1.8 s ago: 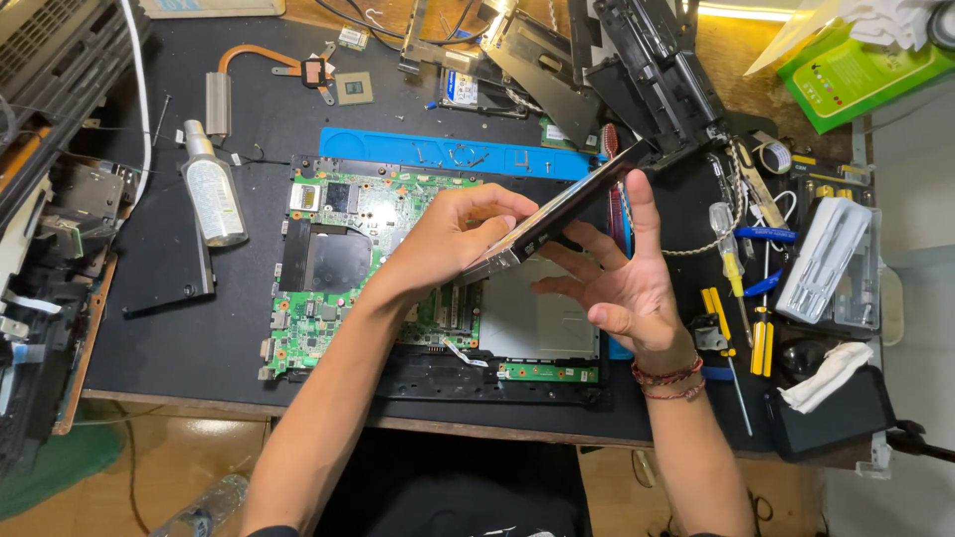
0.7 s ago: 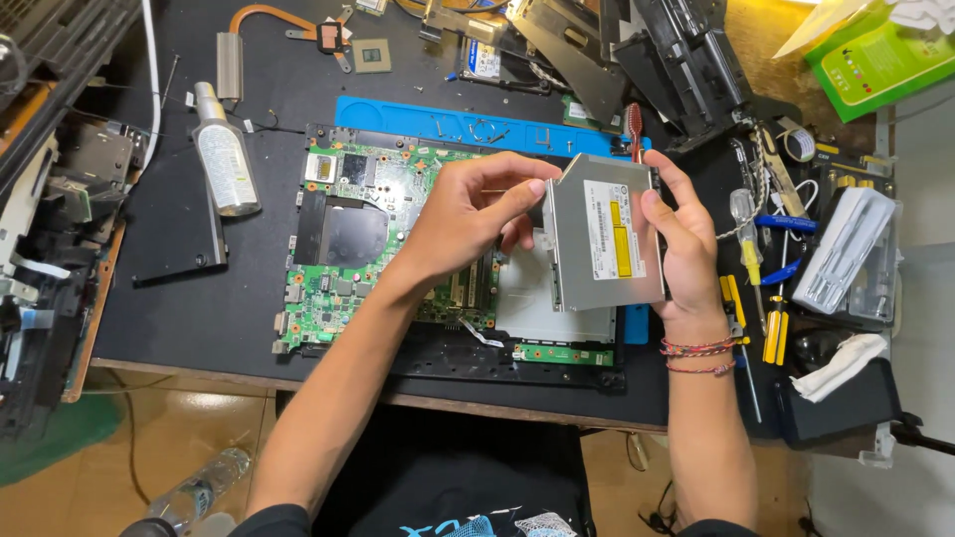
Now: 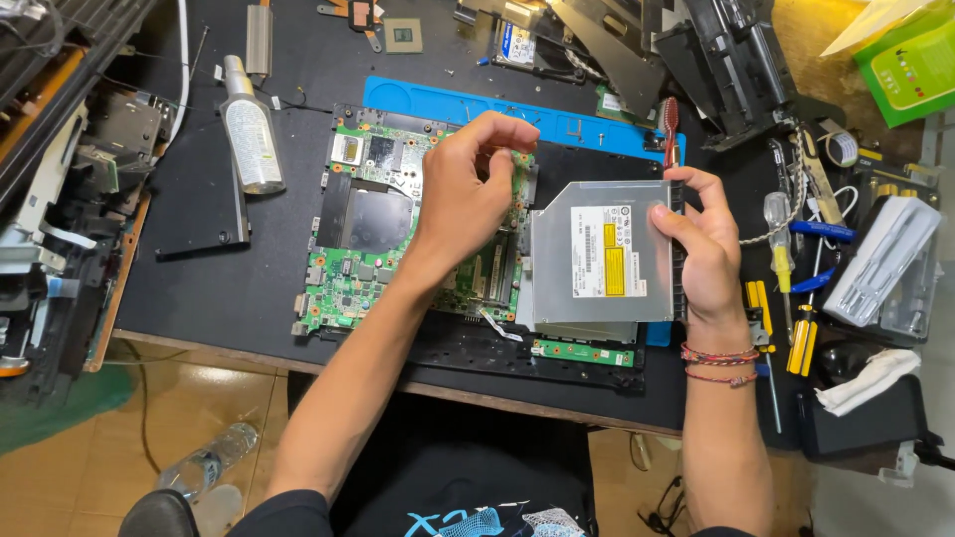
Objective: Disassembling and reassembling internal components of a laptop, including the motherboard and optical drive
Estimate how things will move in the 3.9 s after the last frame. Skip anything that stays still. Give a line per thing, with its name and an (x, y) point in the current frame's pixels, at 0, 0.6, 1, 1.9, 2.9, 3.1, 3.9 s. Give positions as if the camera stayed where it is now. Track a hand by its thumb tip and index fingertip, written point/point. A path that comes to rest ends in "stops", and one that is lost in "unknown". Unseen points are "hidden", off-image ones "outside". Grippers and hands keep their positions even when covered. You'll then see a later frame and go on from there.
silver laptop optical drive: (606, 252) (606, 267) (602, 264) (607, 269) (624, 224) (623, 240) (604, 263)
left hand: (499, 153)/(535, 137) (498, 161)/(528, 145) (501, 163)/(530, 150) (531, 174)/(539, 161) (523, 191)/(582, 201) (492, 153)/(545, 139) (493, 162)/(532, 154)
right hand: (659, 210)/(671, 174) (659, 225)/(673, 194) (657, 229)/(671, 198) (655, 214)/(681, 195) (689, 215)/(676, 184) (694, 221)/(685, 192) (665, 229)/(652, 211)

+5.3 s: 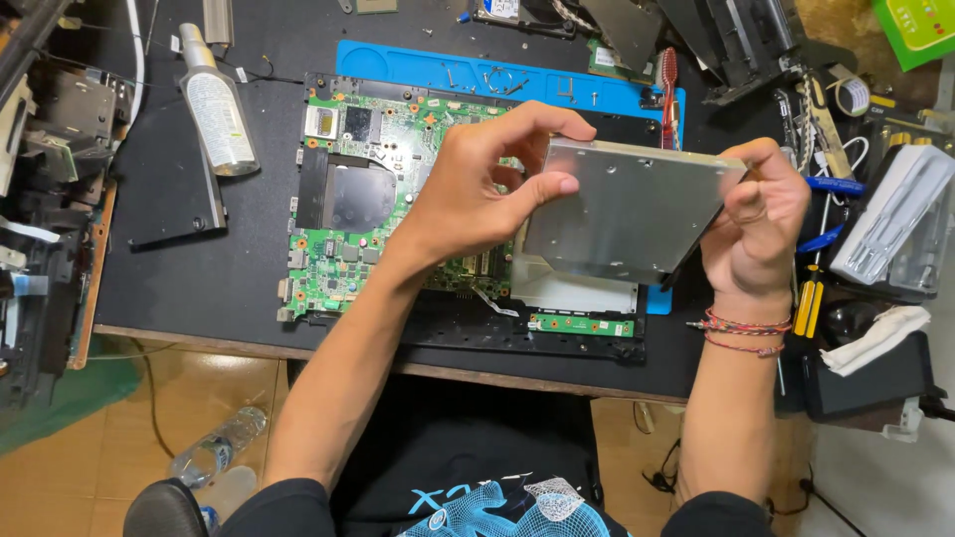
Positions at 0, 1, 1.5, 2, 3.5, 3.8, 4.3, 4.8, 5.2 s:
silver laptop optical drive: (630, 209) (710, 133) (670, 183) (619, 230) (595, 257) (593, 261) (591, 255) stops
left hand: (572, 180)/(581, 144) (493, 178)/(527, 138) (510, 191)/(519, 163) (482, 185)/(513, 167) stops
right hand: (743, 190)/(727, 173) (809, 137)/(826, 115) (778, 138)/(781, 122) (698, 164)/(692, 146) (619, 241)/(642, 180) (570, 332)/(582, 189) (569, 317)/(571, 188) (571, 316)/(569, 197) (566, 317)/(560, 210)

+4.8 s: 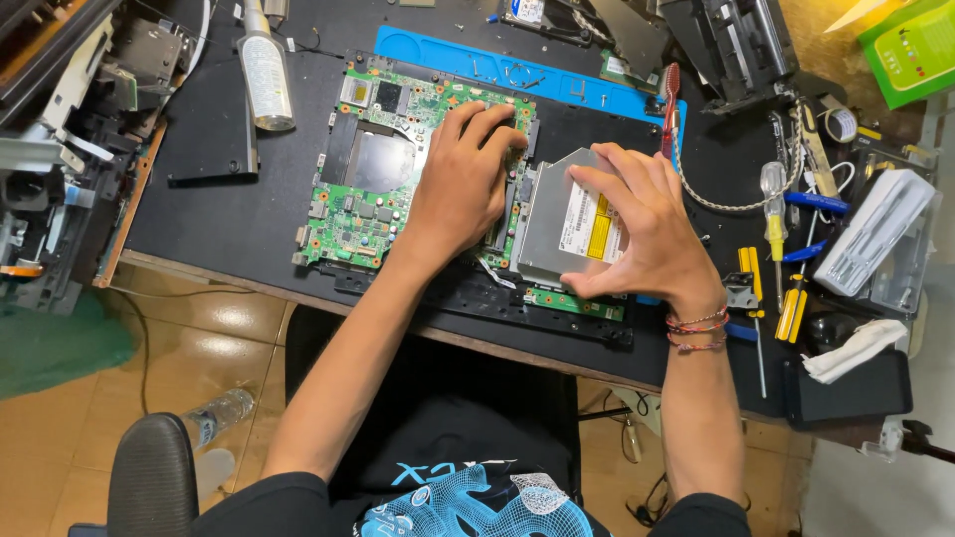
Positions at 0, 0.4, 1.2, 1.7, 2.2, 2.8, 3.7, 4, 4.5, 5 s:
silver laptop optical drive: (588, 224) (583, 225) (570, 209) (587, 193) (580, 174) (587, 158) (598, 154) (602, 155) (625, 157) (638, 152)
right hand: (566, 283)/(573, 169) (561, 284)/(565, 179) (558, 275)/(560, 167) (564, 245)/(583, 148) (561, 231)/(567, 126) (571, 216)/(574, 118) (573, 222)/(585, 116) (581, 228)/(617, 106) (598, 225)/(634, 112) (612, 225)/(647, 111)

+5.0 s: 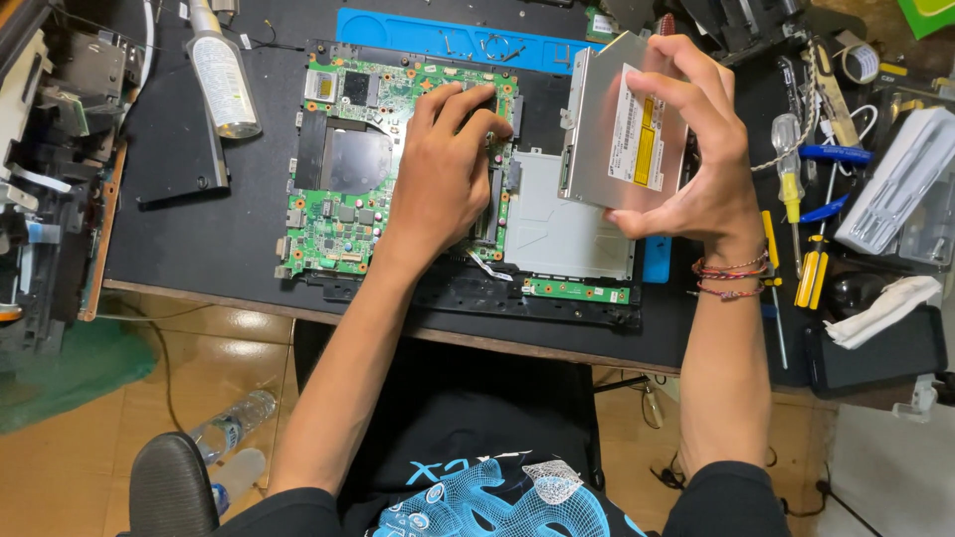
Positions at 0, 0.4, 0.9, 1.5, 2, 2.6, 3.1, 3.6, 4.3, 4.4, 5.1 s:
silver laptop optical drive: (627, 127) (716, 154) (649, 223) (578, 162) (590, 200) (560, 214) (554, 223) (542, 225) (529, 229) (536, 233) (548, 226)
left hand: (470, 146)/(501, 133) (471, 145)/(499, 133) (558, 255)/(572, 167) (540, 152)/(516, 166) (448, 87)/(457, 57) (467, 120)/(460, 73) (470, 120)/(454, 74) (465, 116)/(452, 75) (462, 125)/(460, 82) (462, 116)/(458, 79) (465, 108)/(463, 86)
right hand: (604, 209)/(633, 79) (817, 177)/(786, 151) (743, 175)/(666, 130) (558, 260)/(587, 86) (596, 283)/(556, 151) (574, 290)/(530, 188) (565, 305)/(522, 202) (543, 298)/(503, 205) (510, 292)/(493, 209) (520, 298)/(498, 213) (520, 270)/(529, 196)

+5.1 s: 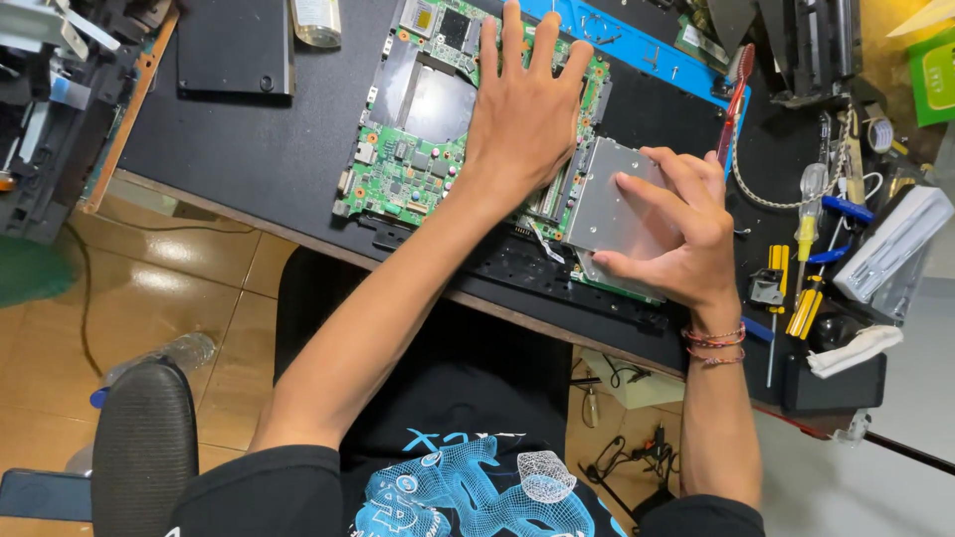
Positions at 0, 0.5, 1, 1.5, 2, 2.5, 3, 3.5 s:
right hand: (588, 254)/(619, 183) (590, 249)/(614, 186) (595, 248)/(617, 188) (604, 247)/(629, 178) (595, 249)/(624, 175) (605, 247)/(623, 172) (602, 261)/(618, 180) (598, 233)/(617, 166)

